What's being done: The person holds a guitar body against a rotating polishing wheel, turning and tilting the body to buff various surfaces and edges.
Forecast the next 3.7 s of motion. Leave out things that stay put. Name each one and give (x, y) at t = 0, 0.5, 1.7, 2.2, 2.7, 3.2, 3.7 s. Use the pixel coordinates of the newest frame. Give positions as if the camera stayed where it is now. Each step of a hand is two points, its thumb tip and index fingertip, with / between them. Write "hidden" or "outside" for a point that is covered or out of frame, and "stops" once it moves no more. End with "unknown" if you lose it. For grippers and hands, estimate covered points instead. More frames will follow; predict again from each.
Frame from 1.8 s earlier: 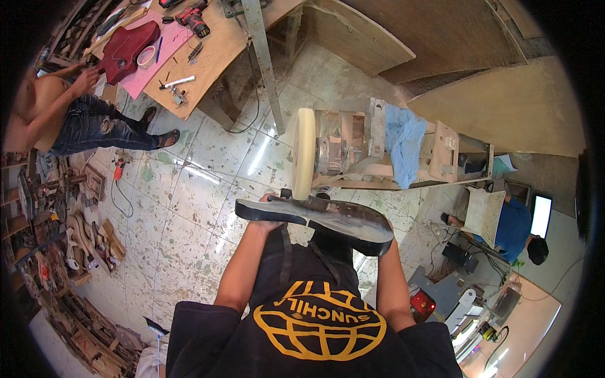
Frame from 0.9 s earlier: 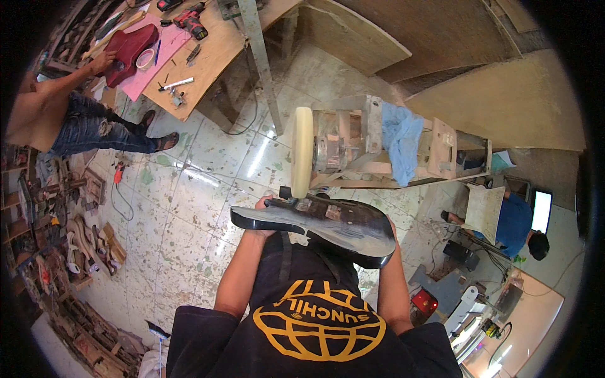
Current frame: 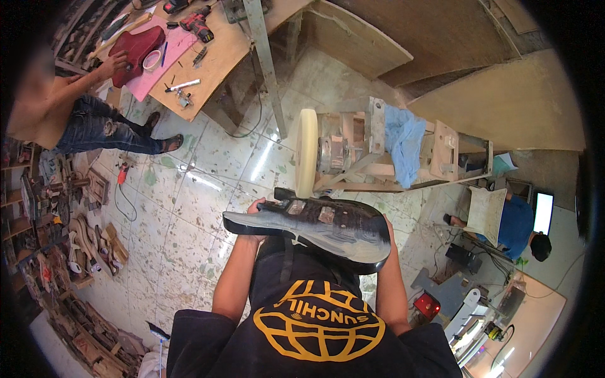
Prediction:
black and gray guitar body: (317, 227) (326, 234) (315, 226) (303, 219) (309, 219) (313, 225) (307, 224)
left hand: (263, 198)/(275, 203) (273, 203)/(287, 207) (261, 198)/(273, 202) (249, 197)/(260, 200) (257, 199)/(267, 200) (259, 201)/(271, 203) (252, 201)/(265, 204)
right hand: (382, 213)/(367, 214) (396, 221)/(378, 221) (382, 209)/(364, 211) (368, 203)/(349, 205) (373, 204)/(354, 207) (380, 207)/(361, 210) (374, 206)/(356, 207)

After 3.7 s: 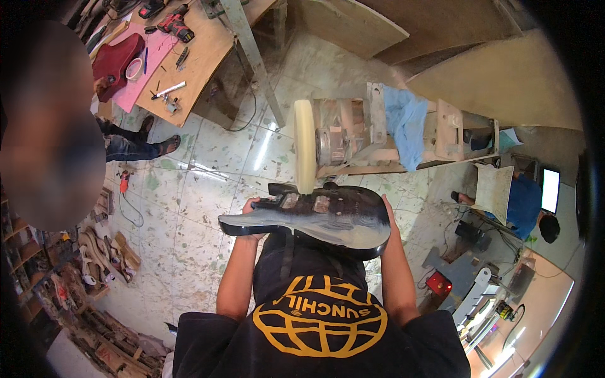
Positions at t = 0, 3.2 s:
black and gray guitar body: (314, 217) (251, 215)
left hand: (256, 198)/(269, 200) (196, 212)/(208, 211)

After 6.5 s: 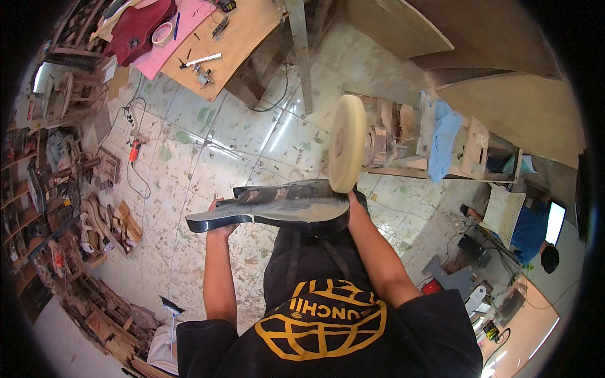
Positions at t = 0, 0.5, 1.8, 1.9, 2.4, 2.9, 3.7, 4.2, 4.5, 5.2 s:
black and gray guitar body: (279, 207) (291, 215) (343, 216) (346, 216) (352, 224) (357, 234) (407, 263) (430, 262) (434, 269) (433, 282)
left hand: (220, 198)/(231, 198) (229, 200)/(242, 199) (289, 185)/(303, 189) (292, 184)/(306, 187) (301, 189)/(315, 194) (310, 196)/(324, 201) (368, 211)/(385, 206) (329, 215)/(371, 191) (252, 230)/(312, 188) (228, 246)/(282, 204)

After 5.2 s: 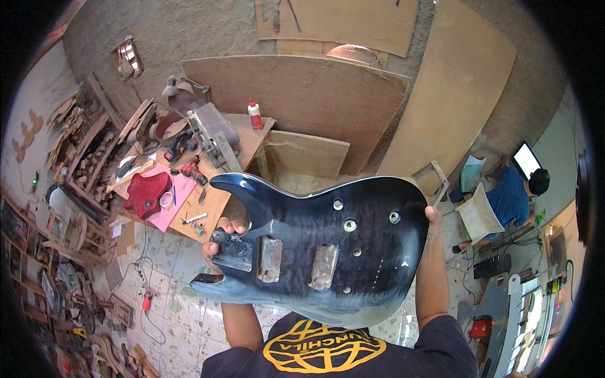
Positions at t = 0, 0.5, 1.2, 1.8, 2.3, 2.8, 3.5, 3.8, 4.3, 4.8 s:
black and gray guitar body: (311, 246) (295, 237) (307, 267) (336, 308) (344, 325) (330, 321) (327, 318) (323, 315) (324, 315) (320, 311)
left hand: (213, 247)/(228, 230) (224, 223)/(240, 211) (224, 260)/(244, 237) (261, 284)/(299, 273) (288, 284)/(323, 285) (285, 276)/(317, 283) (289, 276)/(315, 288) (284, 275)/(313, 284) (287, 272)/(314, 282) (284, 269)/(311, 278)
right hand: (424, 207)/(403, 193) (409, 282)/(387, 200) (394, 294)/(375, 237) (382, 340)/(374, 303) (378, 333)/(375, 327) (359, 317)/(355, 321) (351, 310)/(353, 323) (345, 306)/(348, 320) (346, 303)/(347, 317) (340, 297)/(342, 312)

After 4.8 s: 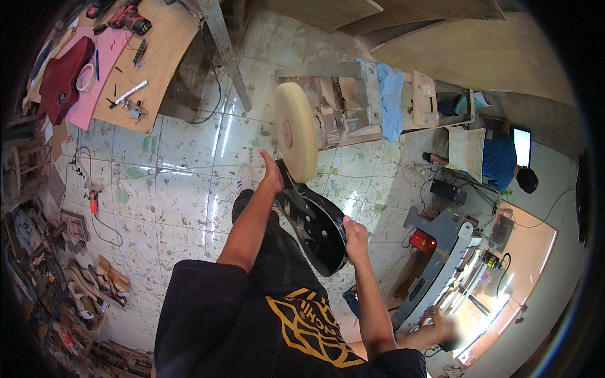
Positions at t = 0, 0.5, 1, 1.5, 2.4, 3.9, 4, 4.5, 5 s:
black and gray guitar body: (311, 219) (310, 216) (311, 212) (306, 212) (330, 234) (310, 221) (311, 221) (313, 218) (315, 227)
left hand: (260, 149)/(290, 158) (260, 148)/(289, 157) (259, 145)/(289, 152) (253, 149)/(274, 158) (275, 168)/(308, 171) (257, 158)/(284, 166) (259, 158)/(287, 166) (259, 159)/(287, 165) (261, 167)/(287, 174)
right hand: (347, 218)/(344, 234) (346, 209)/(343, 225) (346, 201)/(341, 216) (341, 207)/(339, 223) (366, 261)/(361, 250) (345, 234)/(340, 228) (346, 233)/(341, 228) (346, 236)/(342, 228) (350, 249)/(347, 240)

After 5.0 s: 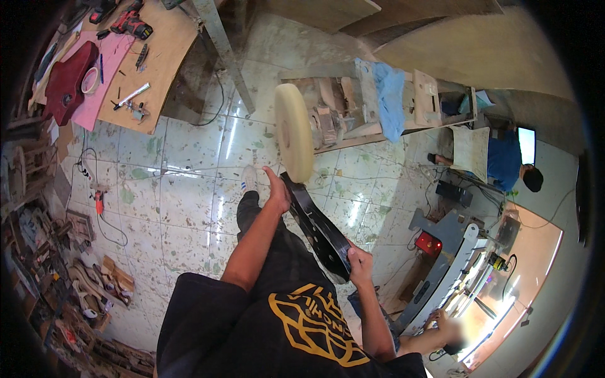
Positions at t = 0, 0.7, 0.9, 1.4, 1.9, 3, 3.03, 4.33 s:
black and gray guitar body: (316, 227) (318, 231) (315, 229) (317, 224) (302, 212) (331, 265) (331, 265) (318, 212)
left hand: (264, 167)/(290, 174) (269, 169)/(303, 176) (266, 165)/(296, 171) (270, 155)/(298, 163) (247, 158)/(277, 161) (178, 322)/(237, 287) (179, 331)/(236, 293) (243, 187)/(262, 181)
right hand: (350, 249)/(347, 240) (354, 258)/(351, 248) (350, 251)/(346, 241) (349, 236)/(344, 229) (338, 232)/(335, 223) (434, 238)/(400, 207) (430, 235)/(398, 207) (376, 207)/(374, 202)

